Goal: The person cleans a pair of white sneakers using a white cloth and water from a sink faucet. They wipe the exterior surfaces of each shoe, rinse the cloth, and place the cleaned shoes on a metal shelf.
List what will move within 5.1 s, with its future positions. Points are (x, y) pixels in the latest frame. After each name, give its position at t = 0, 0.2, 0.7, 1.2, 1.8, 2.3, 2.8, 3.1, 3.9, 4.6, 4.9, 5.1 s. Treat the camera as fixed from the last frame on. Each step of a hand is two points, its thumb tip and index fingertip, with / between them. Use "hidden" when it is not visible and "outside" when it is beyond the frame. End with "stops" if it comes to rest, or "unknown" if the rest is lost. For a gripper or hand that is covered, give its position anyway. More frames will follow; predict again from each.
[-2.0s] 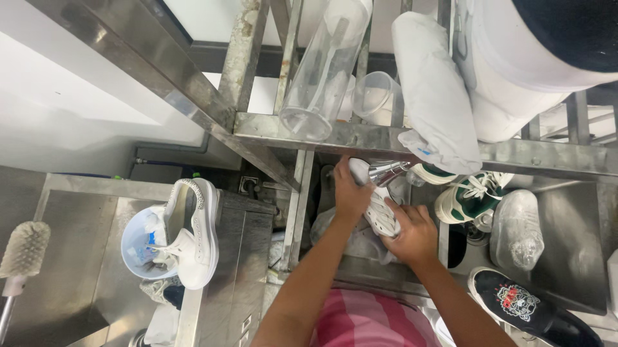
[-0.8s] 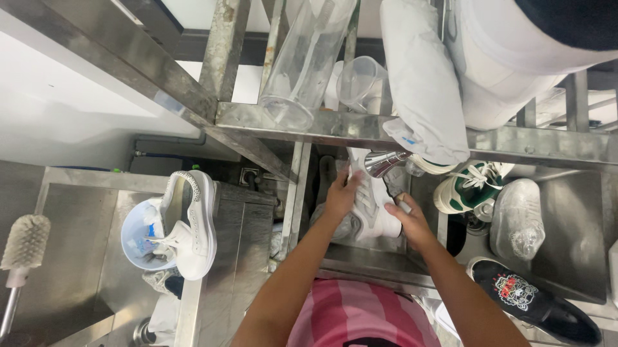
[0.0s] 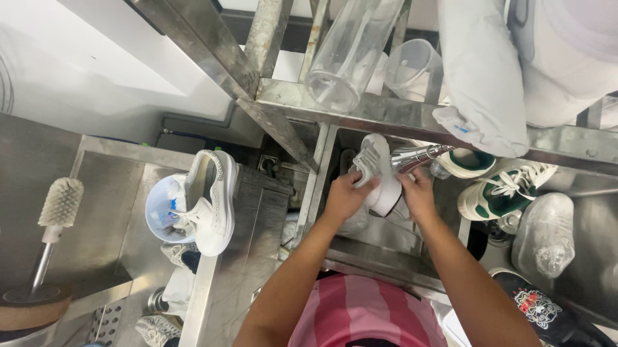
white sneaker with grey stripes and black sole: (377, 173) (374, 180) (370, 186) (376, 180) (306, 211) (303, 224) (300, 223) (301, 220) (301, 219) (304, 227) (303, 228) (303, 219)
small white cleaning sponge: (410, 177) (412, 175) (418, 169) (402, 189) (361, 194) (324, 191) (314, 216) (309, 247) (310, 248) (322, 226) (328, 227) (317, 242)
left hand: (377, 182)/(369, 179) (366, 177)/(366, 171) (375, 150)/(365, 166) (383, 172)/(366, 143) (309, 259)/(287, 228) (313, 266)/(290, 237) (314, 267)/(292, 237) (313, 263)/(293, 236) (313, 262)/(296, 236) (316, 271)/(294, 244) (321, 261)/(300, 253) (322, 253)/(304, 246)
right hand: (400, 174)/(399, 169) (397, 159)/(394, 157) (406, 163)/(404, 156) (400, 171)/(400, 166) (355, 189)/(355, 184) (317, 198)/(319, 187) (310, 226)/(309, 219) (309, 240)/(307, 236) (310, 249)/(307, 245) (315, 230)/(317, 226) (322, 227)/(325, 222) (314, 245)/(316, 238)

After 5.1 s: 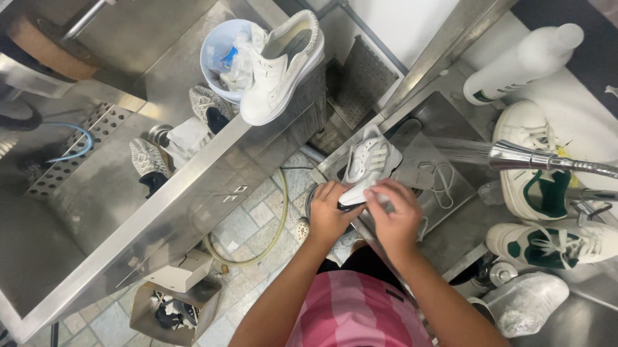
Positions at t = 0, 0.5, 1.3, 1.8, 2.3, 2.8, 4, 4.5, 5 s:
white sneaker with grey stripes and black sole: (370, 164) (377, 160) (379, 161) (383, 176) (370, 174) (357, 166) (347, 182) (352, 182) (354, 183)
small white cleaning sponge: (374, 193) (376, 193) (363, 192) (433, 175) (426, 191) (370, 230) (390, 160) (390, 163) (390, 169)
left hand: (363, 207)/(353, 188) (370, 205)/(361, 189) (370, 198)/(359, 190) (367, 225)/(346, 208) (351, 197)/(334, 185) (375, 197)/(343, 153) (348, 223)/(296, 184) (339, 233)/(319, 192) (340, 232)/(323, 190)
right hand: (369, 193)/(376, 189) (377, 194)/(381, 191) (363, 205)/(369, 200) (436, 175)/(440, 166) (402, 199)/(431, 151) (358, 233)/(370, 202) (391, 156)/(391, 147) (381, 169)/(384, 158) (382, 169)/(384, 164)

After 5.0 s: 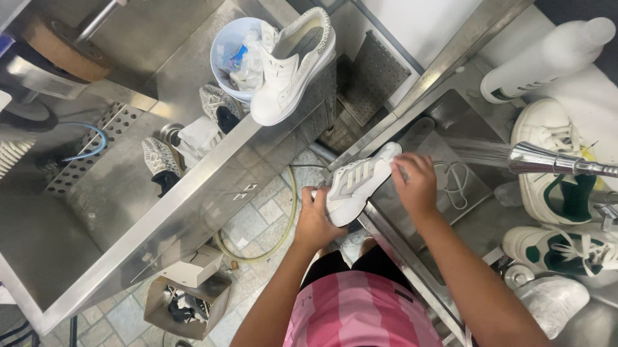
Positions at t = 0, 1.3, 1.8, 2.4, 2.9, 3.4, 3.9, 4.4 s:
white sneaker with grey stripes and black sole: (360, 181) (368, 173) (365, 176) (369, 174) (371, 189) (382, 186) (383, 180) (355, 191)
small white cleaning sponge: (397, 167) (359, 207) (368, 189) (354, 198) (389, 189) (402, 194) (386, 211) (389, 185)
left hand: (346, 230)/(329, 188) (354, 219)/(339, 175) (356, 222)/(344, 176) (358, 217)/(346, 171) (380, 217)/(365, 168) (393, 218)/(388, 157) (393, 214)/(394, 158) (383, 196)/(392, 169)
right hand: (389, 167)/(391, 162) (359, 206)/(361, 200) (375, 195)/(367, 189) (360, 203)/(359, 202) (397, 190)/(394, 187) (409, 197)/(403, 196) (394, 210)/(392, 210) (399, 190)/(397, 182)

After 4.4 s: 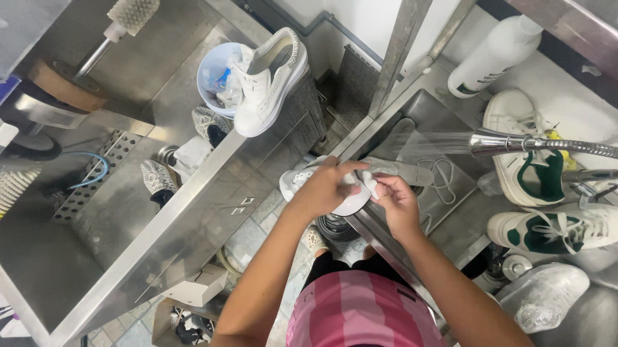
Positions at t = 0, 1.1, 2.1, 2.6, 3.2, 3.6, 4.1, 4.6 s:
white sneaker with grey stripes and black sole: (333, 190) (317, 207) (333, 199) (334, 192) (344, 183) (344, 174) (373, 146) (403, 131)
small white cleaning sponge: (370, 184) (361, 177) (364, 172) (372, 172) (340, 228) (346, 211) (394, 166) (416, 163)
left hand: (359, 192)/(365, 166) (347, 176)/(353, 163) (352, 164)/(343, 143) (321, 240)/(309, 206) (333, 225)/(323, 204) (329, 218)/(316, 201) (362, 185)/(353, 166) (389, 167)/(380, 148)
right hand: (379, 187)/(377, 181) (367, 179)/(366, 176) (359, 183)/(362, 175) (367, 177)/(370, 171) (340, 229)/(345, 217) (342, 211)/(346, 201) (379, 167)/(384, 160) (405, 160)/(411, 154)

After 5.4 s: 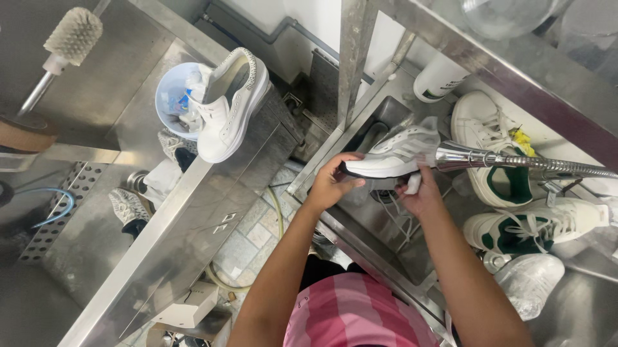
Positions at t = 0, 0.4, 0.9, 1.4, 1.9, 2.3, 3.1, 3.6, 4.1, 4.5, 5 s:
white sneaker with grey stripes and black sole: (396, 152) (415, 162) (431, 175) (371, 180) (342, 178) (350, 178) (350, 165) (360, 163) (308, 190) (304, 181) (306, 175)
small white cleaning sponge: (413, 183) (420, 199) (426, 212) (381, 221) (393, 212) (402, 213) (405, 192) (408, 186) (363, 223) (368, 211) (329, 201)
left hand: (364, 184)/(359, 159) (375, 166)/(362, 137) (381, 156)/(381, 138) (351, 189)/(310, 142) (314, 218)/(254, 164) (310, 223)/(255, 163) (298, 176)/(287, 157) (305, 170)/(319, 169) (309, 198)/(313, 182) (302, 190)/(303, 177) (310, 191)/(281, 173)
right hand: (421, 158)/(409, 163) (431, 177)/(428, 176) (438, 191)/(435, 190) (390, 198)/(375, 205) (407, 199)/(380, 175) (404, 194)/(395, 174) (410, 164)/(396, 158) (413, 159)/(402, 154) (351, 212)/(360, 188) (363, 213)/(371, 193) (325, 205)/(323, 191)

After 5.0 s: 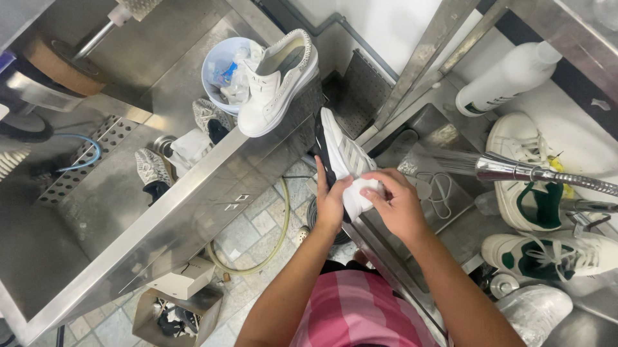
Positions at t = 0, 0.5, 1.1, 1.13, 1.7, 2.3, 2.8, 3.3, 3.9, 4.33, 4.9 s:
white sneaker with grey stripes and black sole: (345, 162) (344, 159) (343, 154) (342, 155) (348, 153) (355, 157) (361, 156) (370, 162) (384, 164) (397, 163) (377, 190)
small white cleaning sponge: (368, 189) (361, 196) (369, 200) (369, 203) (366, 190) (369, 194) (377, 189) (396, 218) (426, 229) (437, 234) (443, 162)
left hand: (348, 178)/(318, 157) (351, 178)/(319, 154) (346, 171)/(316, 150) (346, 171)/(316, 150) (354, 171)/(322, 149) (358, 171)/(329, 150) (360, 171)/(332, 148) (357, 170)/(343, 143) (370, 178)/(367, 147) (386, 179)/(377, 149) (348, 192)/(383, 189)
right hand: (363, 192)/(364, 178) (367, 190)/(366, 184) (365, 194)/(364, 189) (366, 196)/(364, 191) (372, 185)/(371, 179) (377, 192)/(375, 186) (380, 185)/(380, 180) (393, 212)/(394, 206) (432, 220)/(426, 198) (432, 229)/(436, 204) (453, 156)/(442, 147)

